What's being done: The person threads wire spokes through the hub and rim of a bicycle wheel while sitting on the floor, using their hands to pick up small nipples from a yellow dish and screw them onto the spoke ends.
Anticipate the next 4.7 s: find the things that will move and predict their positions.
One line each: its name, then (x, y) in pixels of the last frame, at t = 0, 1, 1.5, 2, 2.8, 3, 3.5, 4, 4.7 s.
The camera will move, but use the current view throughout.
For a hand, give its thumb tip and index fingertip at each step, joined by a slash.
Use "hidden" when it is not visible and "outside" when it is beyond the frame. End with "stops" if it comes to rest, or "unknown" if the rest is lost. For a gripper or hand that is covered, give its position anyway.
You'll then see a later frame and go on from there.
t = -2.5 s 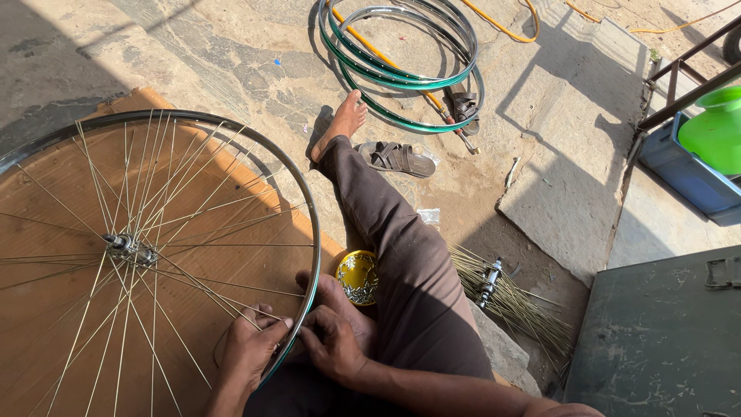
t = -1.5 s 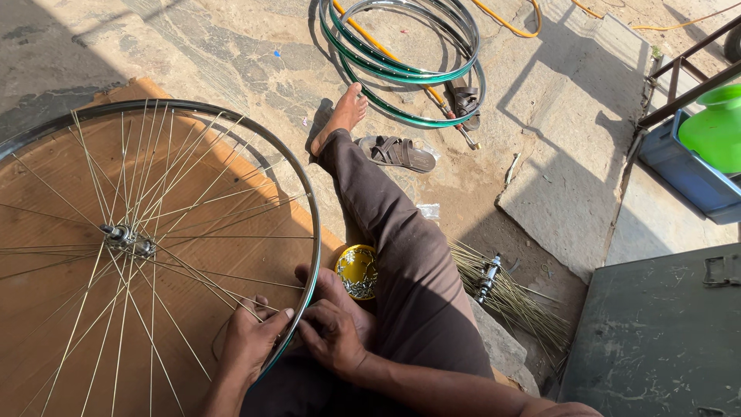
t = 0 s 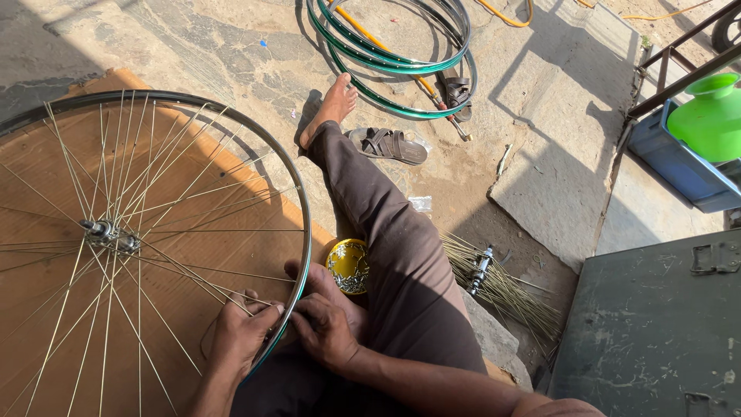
spoked bicycle wheel with green and chrome rim: (113, 237) (108, 265) (95, 264) (99, 267) (122, 253) (113, 254) (109, 253) (113, 255) (118, 257)
left hand: (280, 303)/(264, 292) (259, 337)/(258, 341) (268, 320)/(253, 310) (273, 320)/(264, 316) (277, 321)/(269, 315) (273, 324)/(269, 318) (281, 325)/(277, 327) (279, 327)/(277, 335) (290, 327)/(286, 329)
right hand: (290, 319)/(289, 308) (351, 279)/(351, 279) (315, 339)/(313, 337) (298, 336)/(302, 329) (303, 330)/(300, 328) (299, 332)/(300, 330) (295, 337)/(296, 334) stops

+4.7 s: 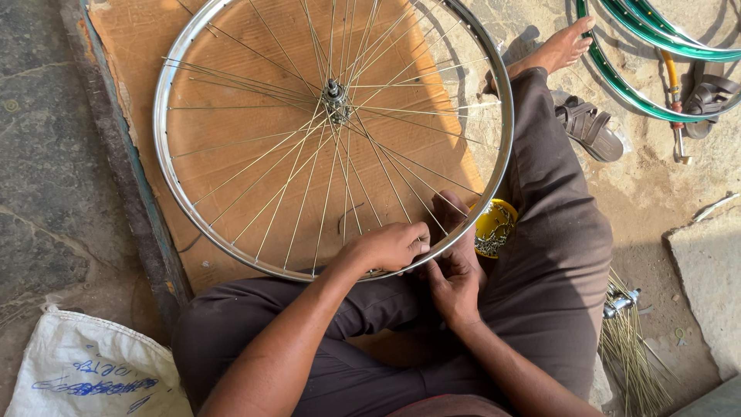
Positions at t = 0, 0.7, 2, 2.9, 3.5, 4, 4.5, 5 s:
spoked bicycle wheel with green and chrome rim: (336, 107) (341, 116) (357, 97) (351, 107) (350, 103) (355, 107) (354, 119) (350, 110)
left hand: (432, 247)/(423, 246) (432, 248)/(415, 259) (382, 239)/(379, 237) (382, 163)/(374, 161) (377, 161)/(378, 168) (411, 201)/(411, 203) (429, 239)/(432, 248) (446, 231)/(442, 221)
right hand: (427, 261)/(428, 258) (485, 222)/(483, 185) (441, 251)/(440, 233) (464, 184)/(460, 187) (442, 121)/(439, 116) (515, 225)/(512, 216) (498, 241)/(495, 237) (487, 234)/(492, 232)

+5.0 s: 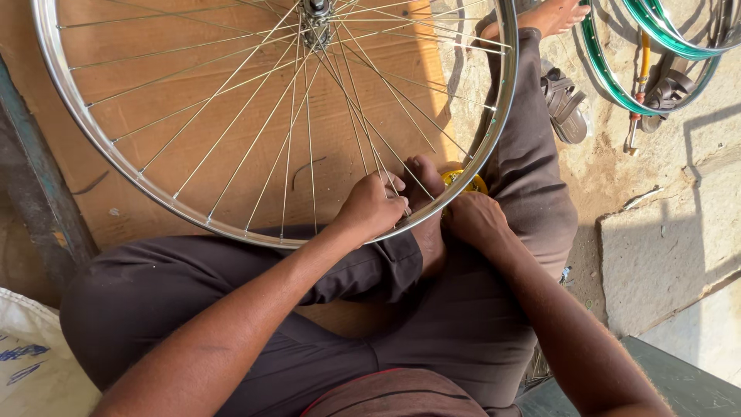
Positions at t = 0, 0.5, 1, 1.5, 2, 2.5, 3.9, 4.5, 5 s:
spoked bicycle wheel with green and chrome rim: (315, 25) (312, 29) (315, 26) (317, 24) (317, 17) (320, 18) (324, 49) (411, 155) (422, 148)
yellow dish of spoke nipples: (462, 195) (462, 195) (462, 195) (462, 195) (462, 195) (462, 195) (510, 269) outside outside
left hand: (402, 200)/(401, 189) (407, 197)/(402, 186) (409, 198)/(405, 188) (407, 196)/(403, 188) (407, 204)/(397, 186) (410, 207)/(399, 186) (427, 211)/(416, 211) (471, 226)/(458, 232) (500, 221)/(491, 211)
right hand: (445, 211)/(450, 209) (425, 238)/(421, 232) (417, 221)/(426, 217) (414, 220)/(412, 219) (415, 217)/(415, 220) (409, 221)/(411, 221) (531, 245)/(528, 243) outside outside

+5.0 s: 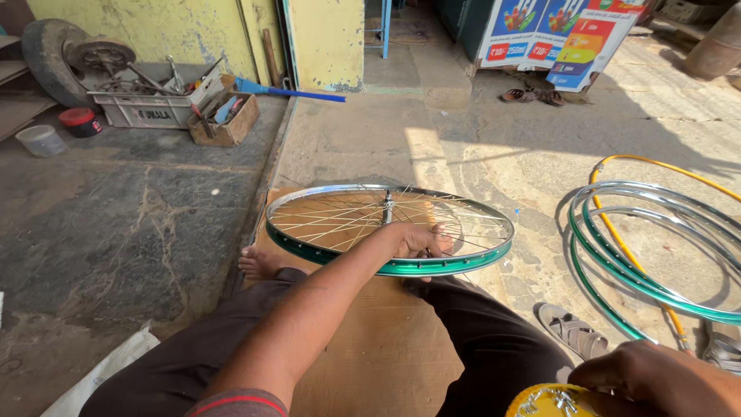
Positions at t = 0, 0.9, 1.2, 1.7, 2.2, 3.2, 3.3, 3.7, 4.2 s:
spoked bicycle wheel with green and chrome rim: (388, 220) (333, 201) (338, 192) (346, 186) (341, 204) (313, 190) (315, 209) (311, 228) (318, 202)
yellow dish of spoke nipples: (562, 403) (461, 308) (396, 318) (391, 291) stops
left hand: (444, 259)/(443, 260) (369, 261)/(364, 259) (369, 253)/(368, 251) (367, 258)/(370, 257) (367, 280)/(362, 269) (361, 266)/(354, 259) (364, 276)/(357, 269) (359, 296)/(352, 292) (359, 283)/(351, 277)
right hand: (581, 393)/(569, 385) (485, 290)/(480, 282) (401, 294)/(396, 289) (401, 275)/(404, 265) (419, 263)/(420, 268) outside/(572, 413) outside outside (563, 412)/outside

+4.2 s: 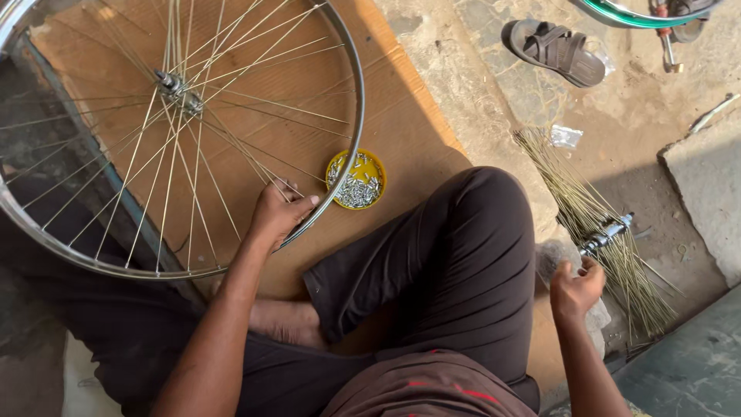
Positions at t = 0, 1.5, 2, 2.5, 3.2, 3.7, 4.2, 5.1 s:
spoked bicycle wheel with green and chrome rim: (179, 94) (198, 97) (196, 103) (196, 99) (200, 88) (206, 78) (199, 81) (216, 82)
small metal spoke nipple: hidden hidden (365, 219) (346, 201) hidden hidden hidden hidden
left hand: (315, 198)/(300, 190) (325, 192)/(320, 188) (325, 191)/(316, 184) (329, 179)/(321, 173) (332, 175)/(328, 173) (338, 180)/(336, 177) (342, 173)/(335, 184) (346, 181)/(340, 189)
right hand: (566, 256)/(585, 256) (370, 171)/(366, 167) (371, 216)/(361, 215) (350, 204)/(348, 197) (342, 190)/(348, 187) (345, 191)/(345, 187) (344, 194)/(344, 189) (385, 154)/(392, 139)

